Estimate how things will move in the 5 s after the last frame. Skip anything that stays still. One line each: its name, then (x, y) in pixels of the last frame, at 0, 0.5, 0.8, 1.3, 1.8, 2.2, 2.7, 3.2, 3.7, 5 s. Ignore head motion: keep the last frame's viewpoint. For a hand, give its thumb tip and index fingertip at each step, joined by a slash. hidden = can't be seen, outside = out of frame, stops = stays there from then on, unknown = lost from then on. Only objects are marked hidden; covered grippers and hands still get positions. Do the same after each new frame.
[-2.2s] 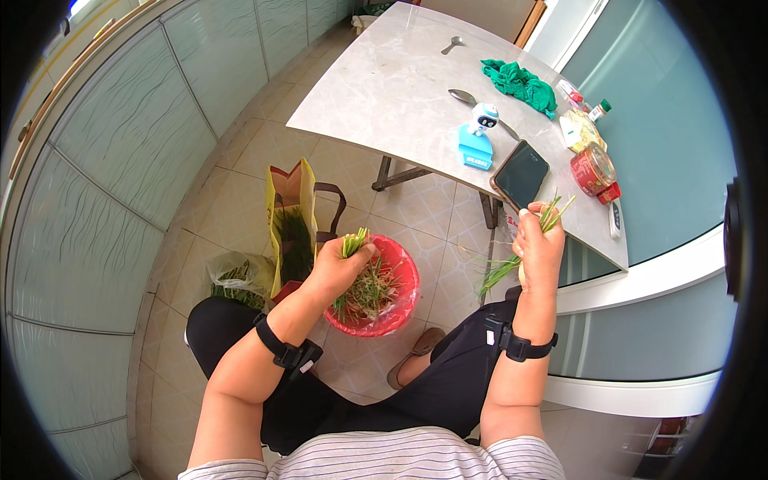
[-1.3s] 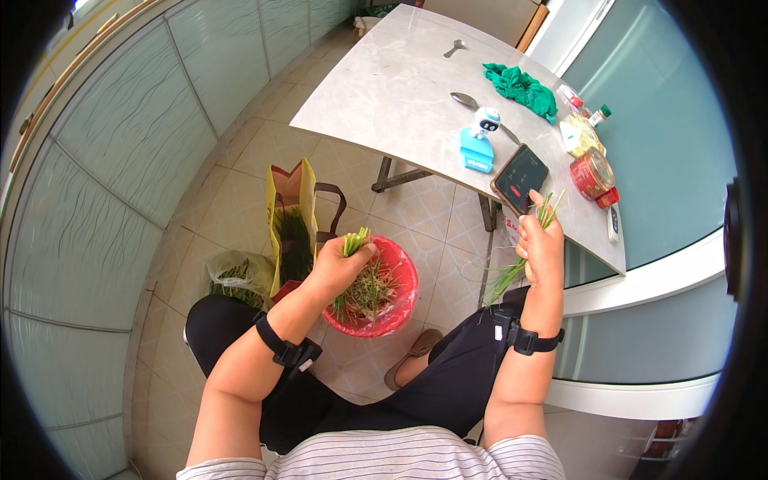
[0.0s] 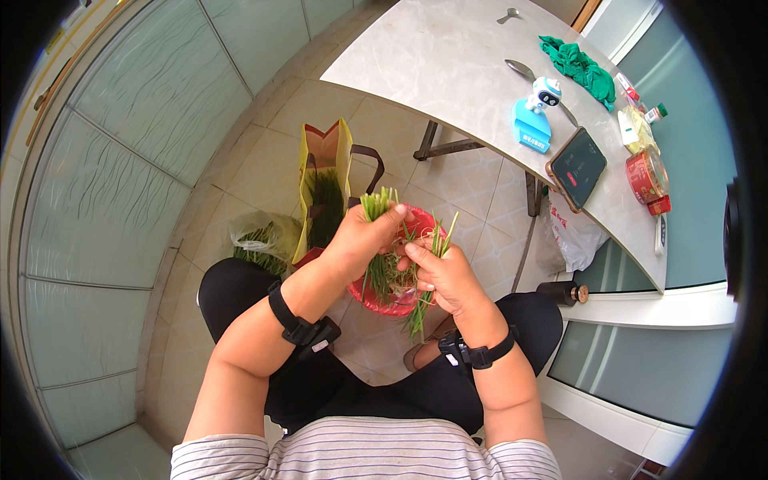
thick bunch of trimmed green chives: (378, 238) (331, 206) (321, 199) (310, 190) (319, 212) (340, 222) (340, 222) (333, 217) (325, 211) (311, 202)
thin bunch of untrimmed green chives: (433, 271) (436, 281) (440, 281) (447, 273) (434, 258) (413, 244) (404, 249) (402, 261) (414, 265) (422, 277)
left hand: (401, 207)/(406, 220) (339, 164)/(350, 173) (326, 155)/(337, 164) (312, 150)/(325, 158) (328, 167)/(337, 178) (356, 181)/(363, 195) (358, 182)/(363, 198) (348, 177)/(352, 190) (336, 168)/(342, 181) (313, 154)/(323, 165)
right hand: (412, 246)/(405, 250) (418, 256)/(404, 263) (420, 259)/(409, 265) (427, 250)/(420, 256) (409, 241)/(405, 239) (380, 238)/(382, 232) (376, 236)/(376, 238) (382, 246)/(380, 245) (397, 240)/(398, 241) (403, 258)/(402, 260)

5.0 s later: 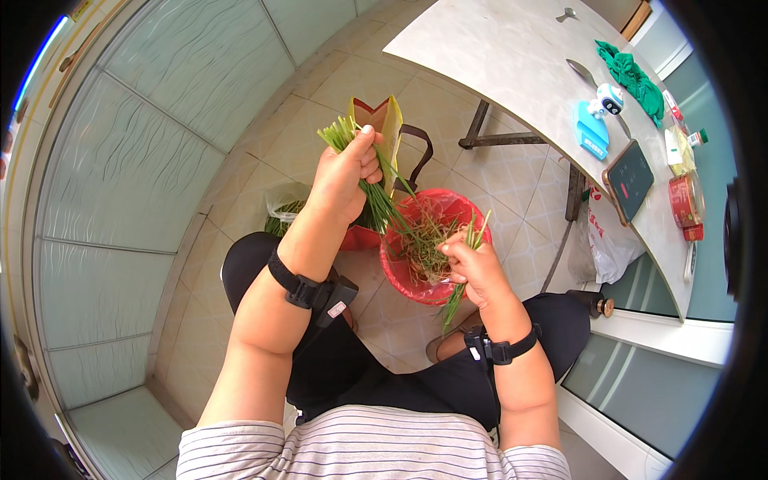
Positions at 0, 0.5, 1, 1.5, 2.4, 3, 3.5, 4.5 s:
thick bunch of trimmed green chives: (362, 178) (388, 192) (413, 219) (420, 222) (395, 186) (421, 212) (416, 215) (379, 192)
thin bunch of untrimmed green chives: (466, 269) (478, 258) (466, 257) (456, 257) (470, 253) (470, 252) (473, 248) (498, 259)
left hand: (369, 127)/(378, 141) (406, 149)/(415, 163) (448, 200)/(447, 211) (452, 217)/(450, 218) (423, 179)/(417, 186) (451, 217)/(444, 219) (452, 206)/(445, 212) (411, 163)/(408, 171)
right hand: (449, 246)/(447, 249) (455, 233)/(454, 234) (449, 243)/(447, 219) (439, 244)/(434, 225) (462, 226)/(454, 221) (474, 232)/(464, 217) (469, 227)/(458, 218) (491, 229)/(486, 225)

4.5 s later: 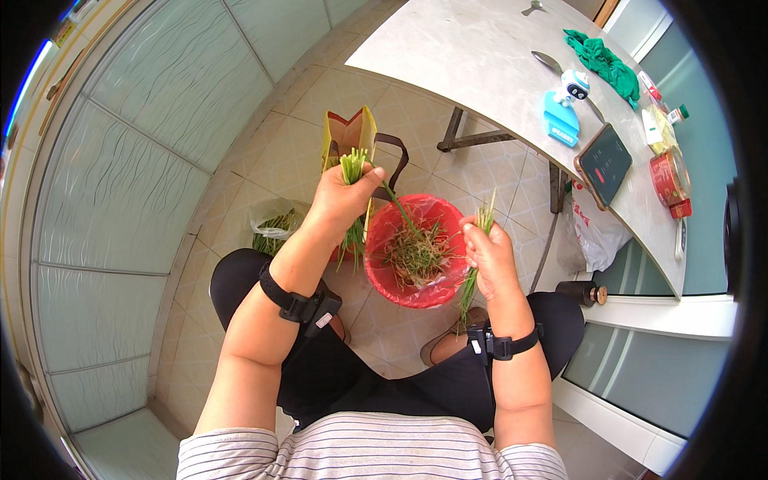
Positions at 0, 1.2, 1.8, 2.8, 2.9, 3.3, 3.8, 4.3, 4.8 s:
thick bunch of trimmed green chives: (353, 202) (389, 223) (367, 208) (334, 185) (333, 186) (345, 203) (392, 231) (358, 208) (356, 206)
thin bunch of untrimmed green chives: (478, 257) (461, 253) (449, 262) (458, 256) (458, 257) (451, 253) (439, 255) (466, 258) (455, 261)
left hand: (382, 171)/(380, 178) (423, 214)/(422, 215) (382, 166)/(393, 177) (334, 142)/(349, 150) (332, 140)/(347, 149) (360, 162)/(367, 175) (426, 220)/(426, 223) (384, 181)/(382, 184) (378, 171)/(373, 177)
right hand: (468, 228)/(463, 225) (440, 233)/(439, 234) (427, 243)/(424, 247) (441, 234)/(440, 237) (440, 234)/(439, 236) (435, 235)/(433, 221) (427, 238)/(421, 225) (463, 231)/(452, 229) (433, 244)/(427, 244)

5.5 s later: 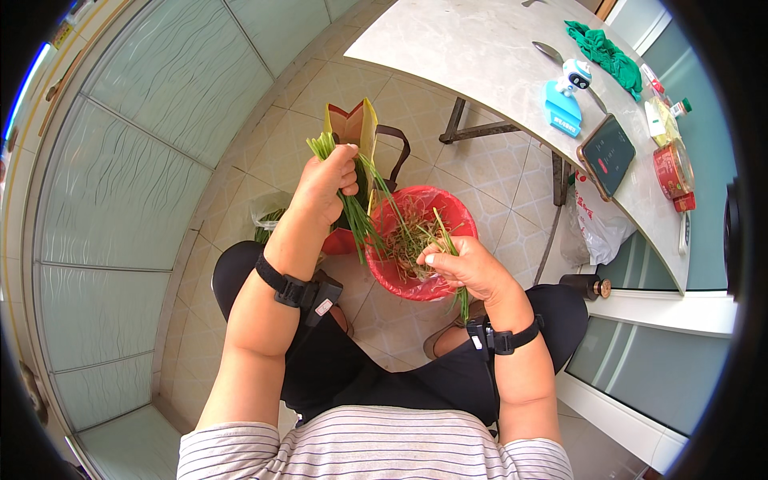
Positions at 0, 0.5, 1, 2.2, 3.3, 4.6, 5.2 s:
thick bunch of trimmed green chives: (343, 192) (339, 188) (360, 203) (389, 208) (395, 217) stops
thin bunch of untrimmed green chives: (456, 266) (468, 262) (469, 256) (458, 250) stops
left hand: (353, 147)/(343, 159) (345, 143)/(335, 155) (378, 161)/(373, 170) (415, 201)/(415, 204) (425, 215)/(424, 218) (417, 214)/(415, 216) (419, 212)/(416, 215)
right hand: (428, 259)/(422, 260) (451, 234)/(448, 238) (444, 231)/(444, 231) (436, 230)/(435, 231) (432, 229)/(432, 234) (436, 225)/(428, 234) (439, 224)/(428, 234)

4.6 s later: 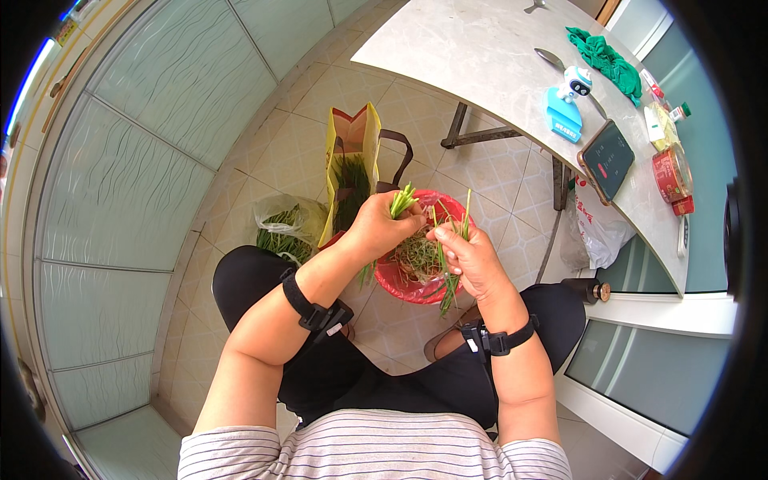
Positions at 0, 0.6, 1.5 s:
thick bunch of trimmed green chives: (394, 218) (394, 219) (398, 234)

